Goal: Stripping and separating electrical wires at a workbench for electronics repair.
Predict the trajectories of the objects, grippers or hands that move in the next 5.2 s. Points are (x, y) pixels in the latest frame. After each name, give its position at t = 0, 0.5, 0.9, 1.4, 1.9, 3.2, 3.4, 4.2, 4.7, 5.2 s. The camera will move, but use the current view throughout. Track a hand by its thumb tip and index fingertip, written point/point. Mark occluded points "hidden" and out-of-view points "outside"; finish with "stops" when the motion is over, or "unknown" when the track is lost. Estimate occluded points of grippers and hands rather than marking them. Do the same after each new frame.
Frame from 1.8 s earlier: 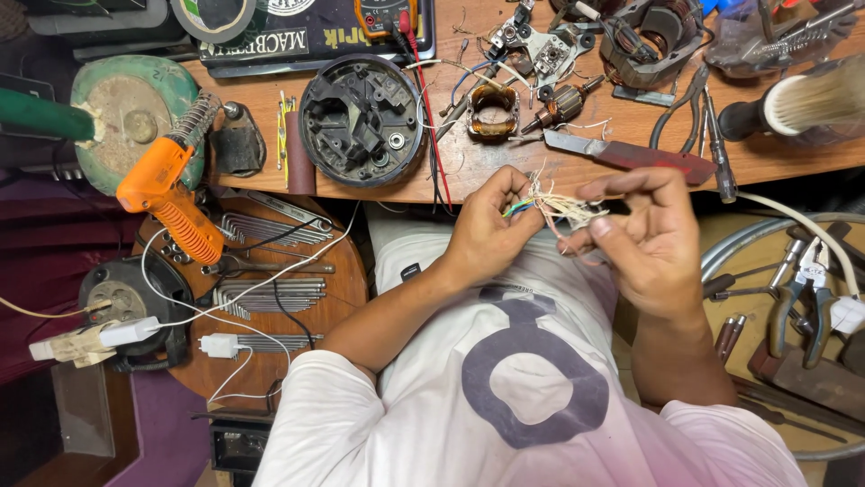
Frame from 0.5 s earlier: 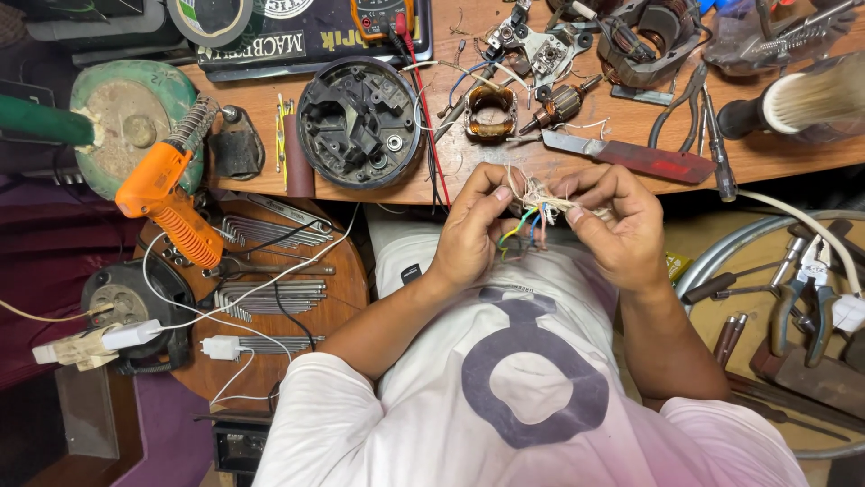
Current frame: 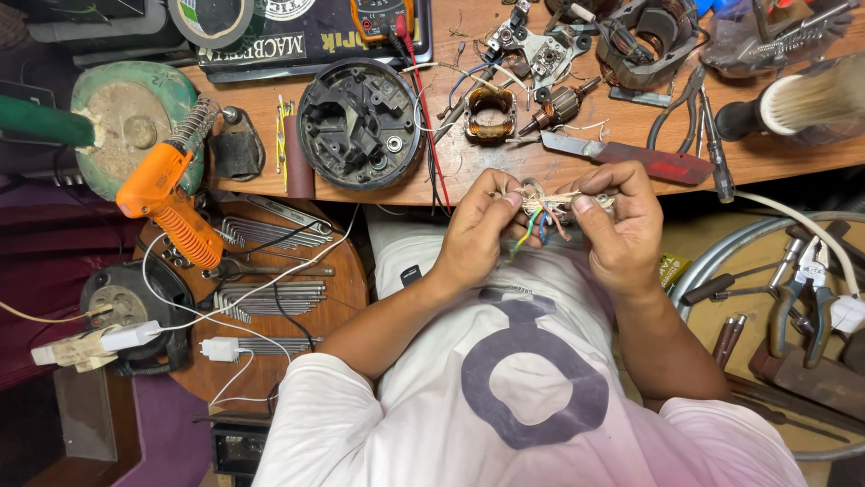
braided cable with frayed fibers and colored wires: (543, 204) (545, 202) (549, 209) (554, 210) (549, 224) (565, 221) (562, 217) (547, 207) (550, 193) (551, 173)
red-handled utility knife: (629, 156) (629, 156) (629, 156) (629, 156) (629, 156) (629, 156) (629, 156) (625, 186) (573, 225) (583, 212)
left hand: (515, 196)/(523, 198) (515, 184)/(518, 182) (535, 196)/(532, 192) (536, 205)/(529, 183) (549, 241)/(533, 186) (560, 218)/(577, 220) (564, 227)/(582, 218) (542, 220)/(554, 184) (538, 224)/(551, 172) (550, 223)/(557, 183)
right hand: (587, 195)/(599, 191) (578, 198)/(594, 188) (575, 199)/(598, 189) (566, 215)/(591, 182) (598, 176)/(599, 158) (582, 196)/(611, 182) (602, 178)/(606, 173) (624, 201)/(635, 172) (561, 227)/(557, 184) (581, 218)/(570, 179)

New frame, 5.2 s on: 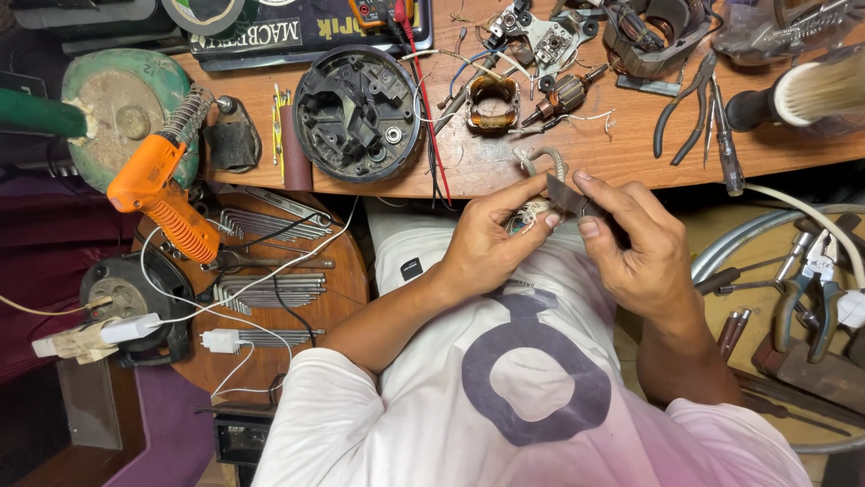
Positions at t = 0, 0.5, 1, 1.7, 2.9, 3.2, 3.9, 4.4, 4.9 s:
braided cable with frayed fibers and colored wires: (554, 168) (551, 181) (553, 180) (548, 192) (550, 176) (546, 201) (546, 185) (547, 179) (557, 200)
red-handled utility knife: (587, 210) (565, 218) (557, 211) (570, 226) (563, 212) (569, 224) (562, 219) (557, 214) (573, 224)
left hand: (552, 220)/(561, 178) (541, 215)/(552, 175) (546, 216)/(559, 194) (542, 224)/(555, 175) (553, 216)/(564, 190) (547, 220)/(550, 189) (539, 212)/(552, 185) (542, 214)/(559, 207) (550, 212)/(558, 190)
right hand: (585, 216)/(574, 176) (564, 222)/(556, 180) (561, 219)/(557, 189) (568, 232)/(556, 185) (575, 217)/(563, 195) (581, 216)/(562, 203) (565, 226)/(552, 185) (560, 220)/(555, 192) (582, 212)/(564, 197)

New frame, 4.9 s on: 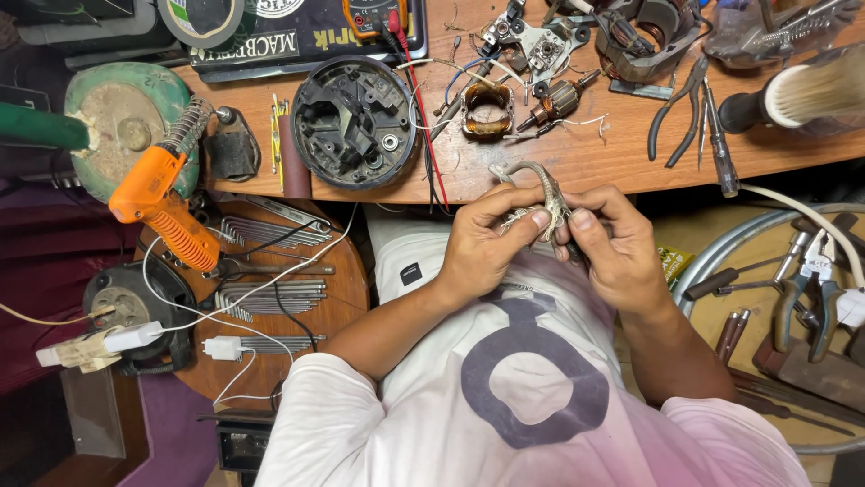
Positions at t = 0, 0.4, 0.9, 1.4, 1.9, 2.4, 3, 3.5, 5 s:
braided cable with frayed fibers and colored wires: (551, 203) (539, 185) (540, 186) (548, 202) (538, 187) (535, 186) (548, 201) (534, 182) (541, 194)
red-handled utility knife: (569, 226) (559, 219) (555, 218) (566, 225) (558, 219) (555, 216) (564, 226) (554, 214) (560, 225)
left hand: (545, 214)/(553, 193) (533, 211)/(542, 192) (535, 214)/(544, 210) (540, 210)/(546, 196) (526, 209)/(534, 193) (525, 211)/(534, 199) (543, 217)/(548, 209) (534, 213)/(538, 202) (538, 217)/(538, 213)
right hand: (578, 214)/(560, 199) (558, 229)/(555, 188) (557, 227)/(552, 192) (573, 211)/(557, 197) (558, 228)/(555, 182) (558, 228)/(547, 193) (571, 215)/(559, 200) (557, 221)/(551, 197) (557, 236)/(556, 187)

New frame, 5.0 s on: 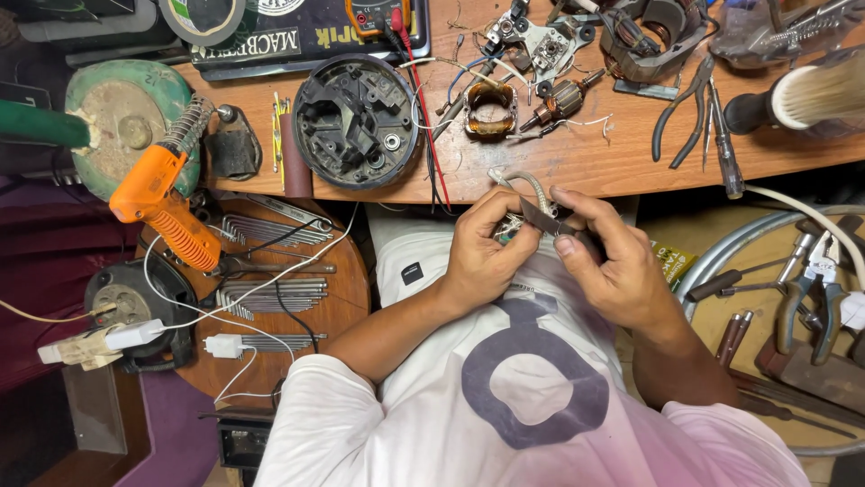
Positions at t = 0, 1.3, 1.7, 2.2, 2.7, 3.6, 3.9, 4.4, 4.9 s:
braided cable with frayed fibers and colored wires: (542, 196) (542, 201) (554, 205) (546, 203) (547, 207) (561, 199) (563, 199) (553, 201) (547, 206)
red-handled utility knife: (561, 227) (568, 222) (604, 201) (614, 191) (606, 202) (626, 198) (654, 194) (617, 203) (598, 215)
left hand: (539, 219)/(540, 215) (540, 213)/(543, 205) (544, 219)/(553, 197) (540, 212)/(538, 184) (545, 227)/(528, 180) (547, 214)/(547, 203) (542, 217)/(553, 198) (538, 212)/(558, 193) (538, 217)/(547, 195)
right hand: (559, 238)/(557, 189) (559, 230)/(557, 191) (562, 211)/(561, 211) (575, 184)/(585, 178) (566, 209)/(585, 194) (564, 202)/(577, 194) (602, 195)/(610, 187) (560, 204)/(571, 195) (551, 212)/(553, 215)

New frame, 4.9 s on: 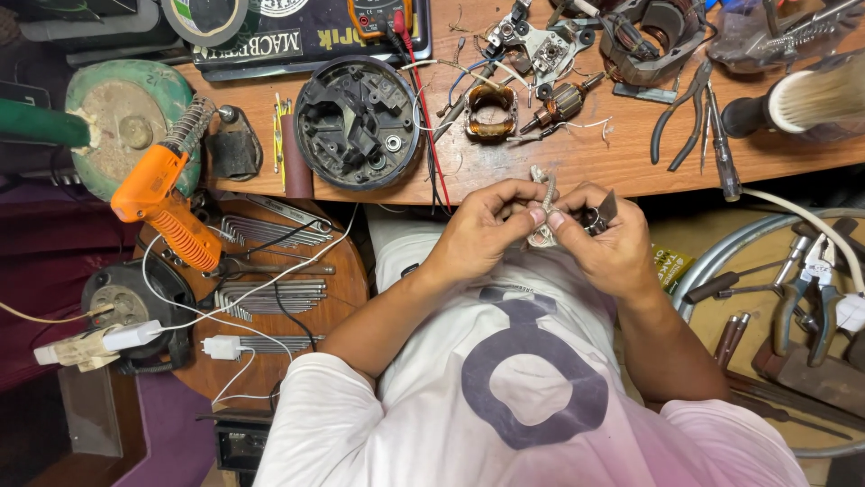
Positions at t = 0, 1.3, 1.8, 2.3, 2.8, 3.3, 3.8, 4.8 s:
red-handled utility knife: (599, 216) (598, 218) (565, 220) (562, 220) (568, 209) (566, 222) (573, 225) (587, 203)
right hand: (552, 213)/(554, 216) (610, 202)/(592, 160) (560, 226)/(552, 188) (561, 224)/(553, 192) (576, 208)/(562, 191) (562, 228)/(556, 192) (568, 230)/(557, 195) (597, 207)/(578, 187)

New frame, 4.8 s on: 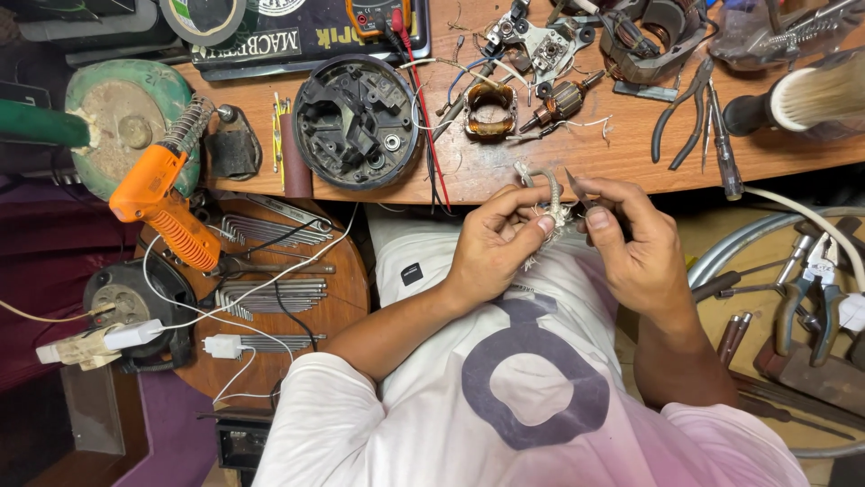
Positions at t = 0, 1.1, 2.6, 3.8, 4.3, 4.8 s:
braided cable with frayed fibers and colored wires: (556, 208) (538, 213) (550, 192) (504, 187) (503, 186) (526, 207)
red-handled utility knife: (585, 203) (589, 201) (610, 177) (598, 232) (579, 241) (587, 194)
left hand: (548, 220)/(553, 193) (534, 200)/(544, 204) (535, 186)/(528, 158) (491, 179)/(483, 158) (493, 169)/(482, 154) (514, 200)/(509, 180)
right hand: (595, 207)/(576, 187) (551, 208)/(553, 210) (553, 198)/(581, 166) (544, 246)/(552, 242) (536, 261)/(552, 268) (539, 200)/(547, 203)

